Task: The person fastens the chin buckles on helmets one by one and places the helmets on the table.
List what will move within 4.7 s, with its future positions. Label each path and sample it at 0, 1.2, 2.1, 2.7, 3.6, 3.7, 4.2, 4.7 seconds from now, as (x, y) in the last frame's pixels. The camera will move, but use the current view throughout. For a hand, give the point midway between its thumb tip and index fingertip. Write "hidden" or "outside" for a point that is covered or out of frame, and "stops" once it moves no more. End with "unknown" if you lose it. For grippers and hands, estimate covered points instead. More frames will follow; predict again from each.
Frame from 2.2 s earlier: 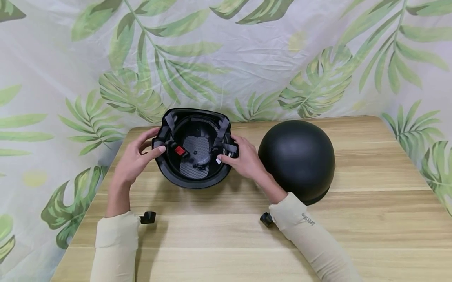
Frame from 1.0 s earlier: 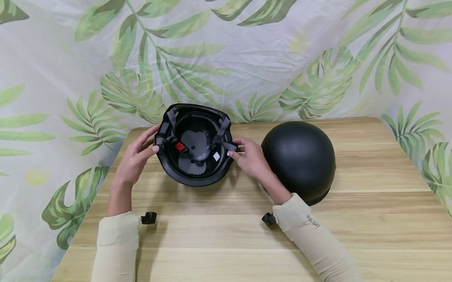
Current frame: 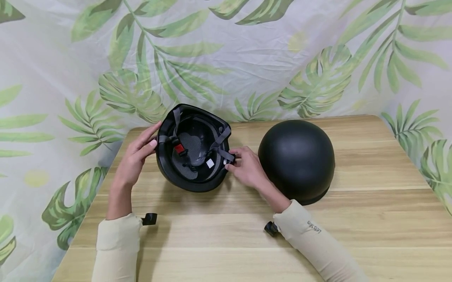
left hand: (152, 132) (158, 134) (168, 137) stops
right hand: (219, 158) (220, 159) (219, 165) (217, 158) (182, 139) (180, 139) (177, 140) (179, 137)

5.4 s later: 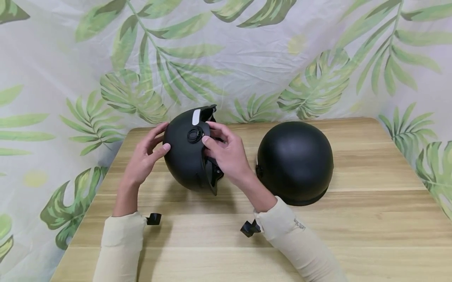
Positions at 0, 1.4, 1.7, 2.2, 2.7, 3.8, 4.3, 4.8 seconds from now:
black helmet: (193, 150) (204, 148) (205, 148) (195, 149) (193, 150) (201, 149) (204, 150) (206, 150)
left hand: (162, 134) (170, 134) (171, 135) (162, 134) (159, 134) (170, 137) stops
right hand: (196, 130) (224, 130) (225, 132) (217, 134) (217, 136) (223, 136) stops

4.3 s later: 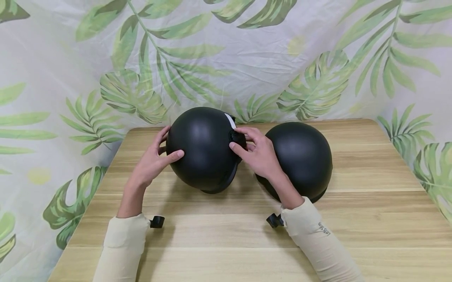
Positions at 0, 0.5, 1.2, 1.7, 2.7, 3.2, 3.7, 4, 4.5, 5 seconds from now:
black helmet: (203, 150) (206, 150) (202, 151) (201, 154) (207, 159) (206, 161) stops
left hand: (169, 138) (172, 138) (170, 139) (170, 139) (179, 142) (178, 144) (177, 144) (177, 146) (178, 147) (196, 142)
right hand: (225, 136) (222, 138) (218, 143) (219, 145) (221, 147) (217, 148) (216, 148) (214, 148) (218, 147) (244, 137)

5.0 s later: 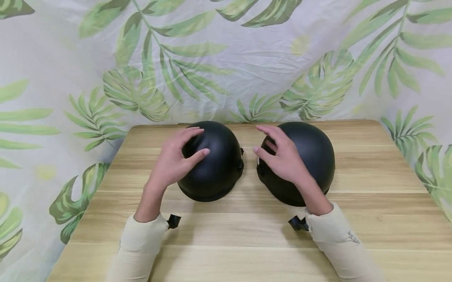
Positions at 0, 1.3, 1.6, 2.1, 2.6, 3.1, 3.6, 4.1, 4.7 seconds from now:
black helmet: (297, 163) (293, 161) (289, 159) (288, 158) (288, 157) (288, 157) (289, 155) stops
left hand: (198, 141) (253, 135) (259, 136) (257, 138) (257, 139) (257, 139) (262, 137) (262, 136) (259, 134)
right hand: (246, 137) (304, 138) (298, 135) (300, 135) (299, 134) (300, 134) (304, 133) stops

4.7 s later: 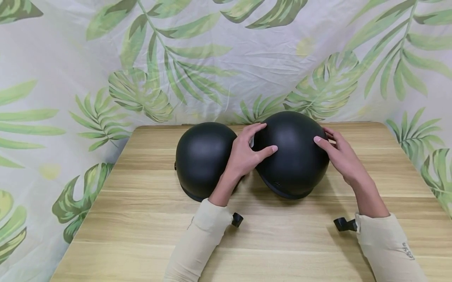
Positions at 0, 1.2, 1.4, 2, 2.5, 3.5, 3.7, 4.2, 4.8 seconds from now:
black helmet: (291, 155) (293, 155) (294, 155) (292, 152) (292, 149) (292, 150) (292, 150) (293, 149) (298, 149)
left hand: (262, 136) (260, 135) (260, 135) (256, 130) (254, 127) (253, 125) (254, 125) (254, 124) (262, 128)

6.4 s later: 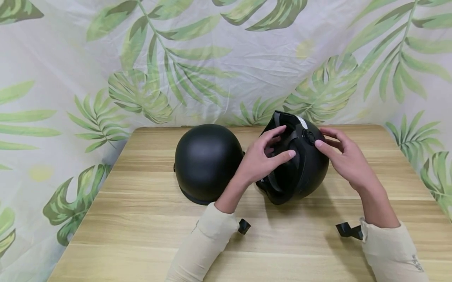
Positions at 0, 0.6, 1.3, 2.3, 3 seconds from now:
black helmet: (294, 158) (297, 160) (307, 151) stops
left hand: (280, 139) (266, 138) (262, 142) stops
right hand: (308, 135) (314, 139) (333, 132) (335, 139) (336, 140)

